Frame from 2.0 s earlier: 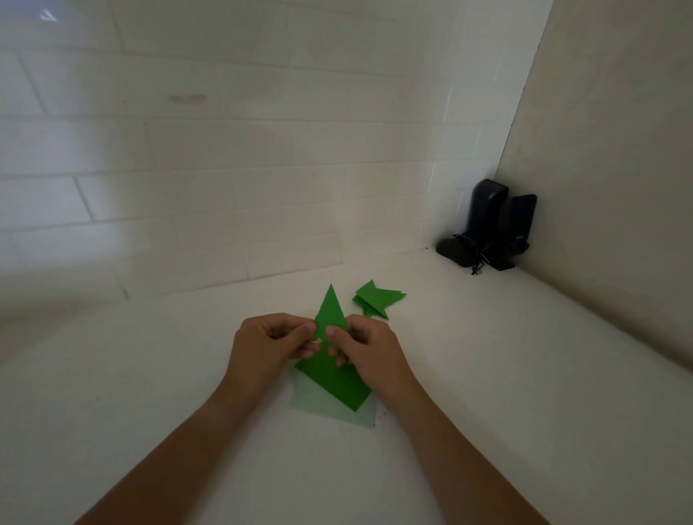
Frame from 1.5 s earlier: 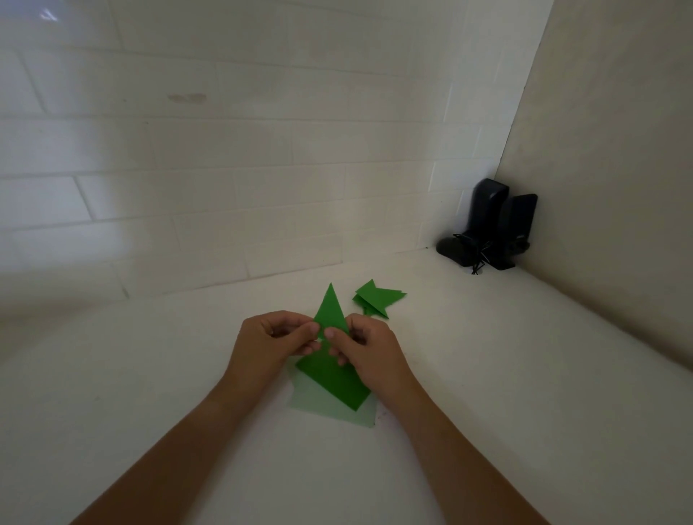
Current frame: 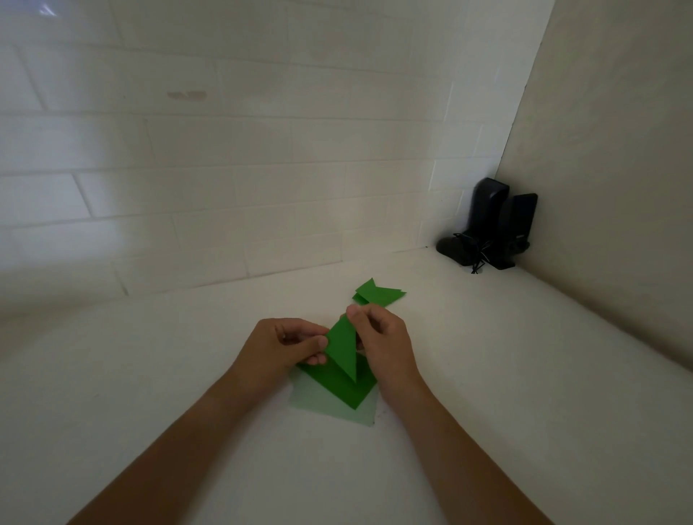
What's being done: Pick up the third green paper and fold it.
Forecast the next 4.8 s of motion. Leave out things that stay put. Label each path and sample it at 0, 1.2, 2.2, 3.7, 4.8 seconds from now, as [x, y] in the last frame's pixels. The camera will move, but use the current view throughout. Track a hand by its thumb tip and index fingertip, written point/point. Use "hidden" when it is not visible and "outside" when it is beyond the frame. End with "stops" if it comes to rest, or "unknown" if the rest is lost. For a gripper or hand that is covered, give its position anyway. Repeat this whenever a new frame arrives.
green paper triangle: [343, 346] [326, 313] [324, 310] [300, 321] [327, 341]
left hand: [322, 342]/[328, 336] [306, 323]/[310, 315] [304, 323]/[309, 315] [317, 332]/[317, 330] [319, 332]/[326, 337]
right hand: [349, 306]/[347, 327] [336, 317]/[342, 341] [327, 327]/[332, 343] [333, 327]/[328, 337] [345, 317]/[342, 329]

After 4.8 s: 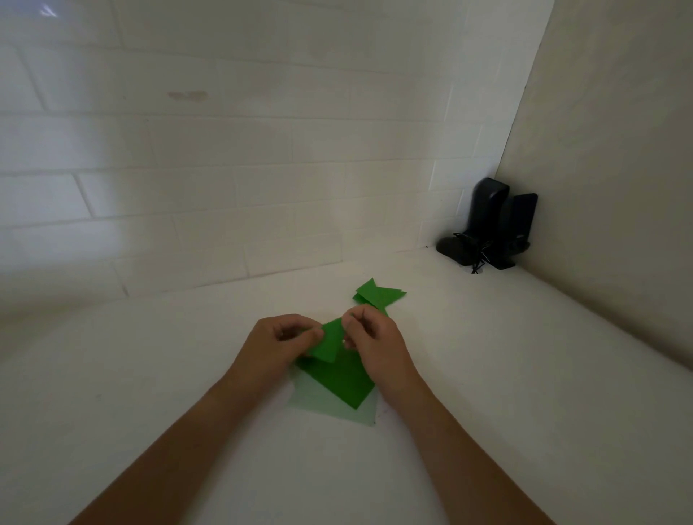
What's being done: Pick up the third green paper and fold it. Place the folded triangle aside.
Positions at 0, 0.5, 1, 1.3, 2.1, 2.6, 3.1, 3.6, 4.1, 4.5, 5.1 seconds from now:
green paper triangle: [328, 341] [318, 358] [323, 346] [329, 340] [327, 336] [322, 329] [318, 311] [316, 312] [396, 298] stops
bright green paper sheet: [339, 376] [339, 376] [339, 376] [339, 376] [339, 376] [339, 376] [339, 376] [339, 376] [357, 367] [337, 348] [336, 344]
left hand: [320, 333]/[327, 337] [319, 335]/[323, 337] [314, 331]/[318, 332] [315, 328]/[317, 331] [306, 322]/[304, 326] [325, 339]/[321, 332] [314, 332]/[314, 331] [311, 331]/[308, 320] [335, 363]/[341, 346] [314, 349]/[324, 333] [313, 341]/[313, 318]
right hand: [346, 317]/[343, 329] [331, 327]/[331, 337] [335, 323]/[337, 329] [339, 321]/[340, 327] [341, 320]/[339, 324] [344, 318]/[340, 323] [344, 323]/[341, 328] [348, 325]/[346, 323] [374, 319]/[373, 289] [334, 338]/[344, 320] [330, 344]/[336, 322]

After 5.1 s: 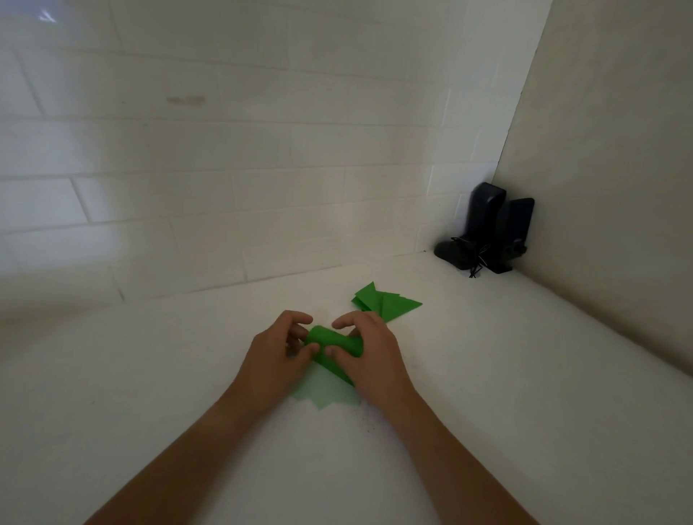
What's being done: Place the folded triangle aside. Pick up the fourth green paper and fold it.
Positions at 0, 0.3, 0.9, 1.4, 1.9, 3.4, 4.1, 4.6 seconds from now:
bright green paper sheet: [335, 350] [334, 343] [330, 349] [329, 348] [315, 347] [325, 352] [324, 357] [314, 353]
left hand: [311, 346]/[311, 323] [306, 333]/[314, 329] [302, 325]/[308, 337] [301, 327]/[307, 339] [318, 329]/[318, 319] [312, 337]/[320, 326] [322, 337]/[328, 325] [315, 334]/[324, 323]
right hand: [329, 349]/[334, 327] [338, 330]/[343, 314] [336, 336]/[344, 330] [338, 333]/[337, 324] [331, 346]/[317, 327] [331, 325]/[326, 333] [336, 320]/[337, 336] [344, 317]/[339, 331]

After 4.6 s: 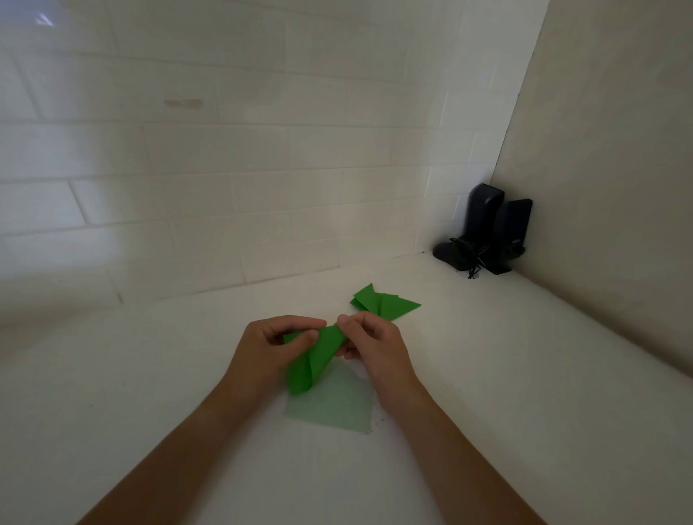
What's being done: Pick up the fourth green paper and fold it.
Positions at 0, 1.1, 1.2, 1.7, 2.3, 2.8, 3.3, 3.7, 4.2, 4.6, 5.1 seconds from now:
bright green paper sheet: [312, 355] [303, 347] [303, 347] [303, 347] [302, 347] [304, 346] [318, 355] [325, 358] [334, 352] [329, 347] [325, 341]
left hand: [313, 335]/[322, 324] [314, 336]/[320, 323] [313, 336]/[320, 322] [312, 335]/[318, 324] [313, 334]/[318, 322] [312, 333]/[317, 322] [312, 333]/[320, 327] [313, 338]/[322, 332] [317, 343]/[323, 340] [310, 339]/[318, 341] [307, 333]/[313, 335]

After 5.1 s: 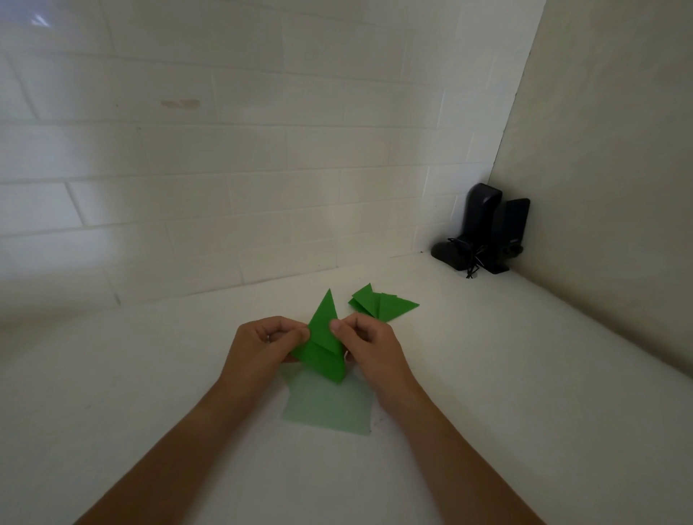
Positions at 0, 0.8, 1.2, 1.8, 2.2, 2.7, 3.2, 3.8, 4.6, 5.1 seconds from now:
bright green paper sheet: [324, 341] [318, 333] [313, 327] [311, 354] [321, 375] [328, 383] [328, 378] [318, 354] [313, 356] [330, 348]
left hand: [305, 334]/[311, 335] [298, 329]/[304, 328] [292, 325]/[297, 324] [300, 325]/[306, 326] [308, 329]/[313, 334] [312, 339]/[316, 348] [310, 334]/[316, 338] [309, 334]/[315, 336] [301, 323]/[304, 334] [307, 328]/[313, 330]
right hand: [332, 322]/[336, 342] [329, 326]/[330, 341] [330, 328]/[326, 338] [321, 338]/[322, 349] [318, 342]/[319, 353] [317, 342]/[319, 352] [320, 337]/[322, 348] [327, 331]/[326, 342] [328, 339]/[327, 348] [336, 321]/[339, 332]

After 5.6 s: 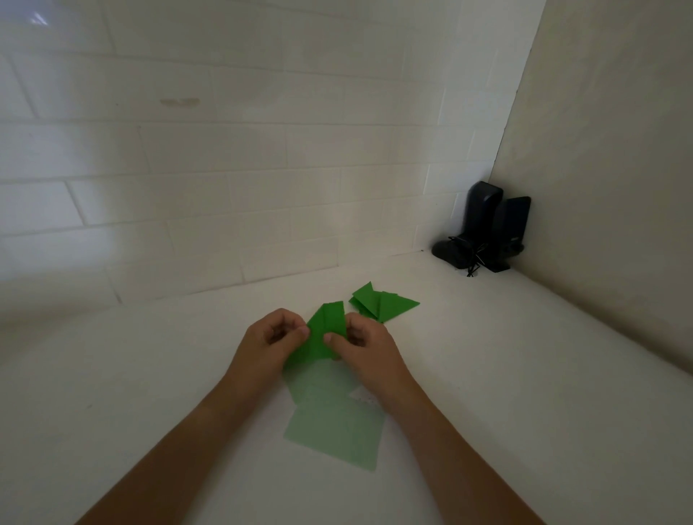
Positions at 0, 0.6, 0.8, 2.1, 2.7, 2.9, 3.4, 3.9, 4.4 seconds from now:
bright green paper sheet: [323, 334] [320, 343] [320, 336] [320, 354] [318, 359] [317, 360] [319, 365] [328, 363] [316, 367]
left hand: [304, 333]/[305, 338] [295, 328]/[296, 336] [297, 325]/[300, 331] [311, 337]/[306, 323] [306, 324]/[302, 323] [308, 328]/[309, 318] [308, 323]/[313, 326] [318, 334]/[319, 334] [316, 338]/[324, 337]
right hand: [325, 336]/[324, 333] [328, 335]/[332, 326] [335, 333]/[338, 321] [321, 333]/[322, 343] [317, 343]/[316, 346] [317, 337]/[317, 345] [316, 338]/[316, 346] [326, 330]/[322, 340] [329, 333]/[328, 343]

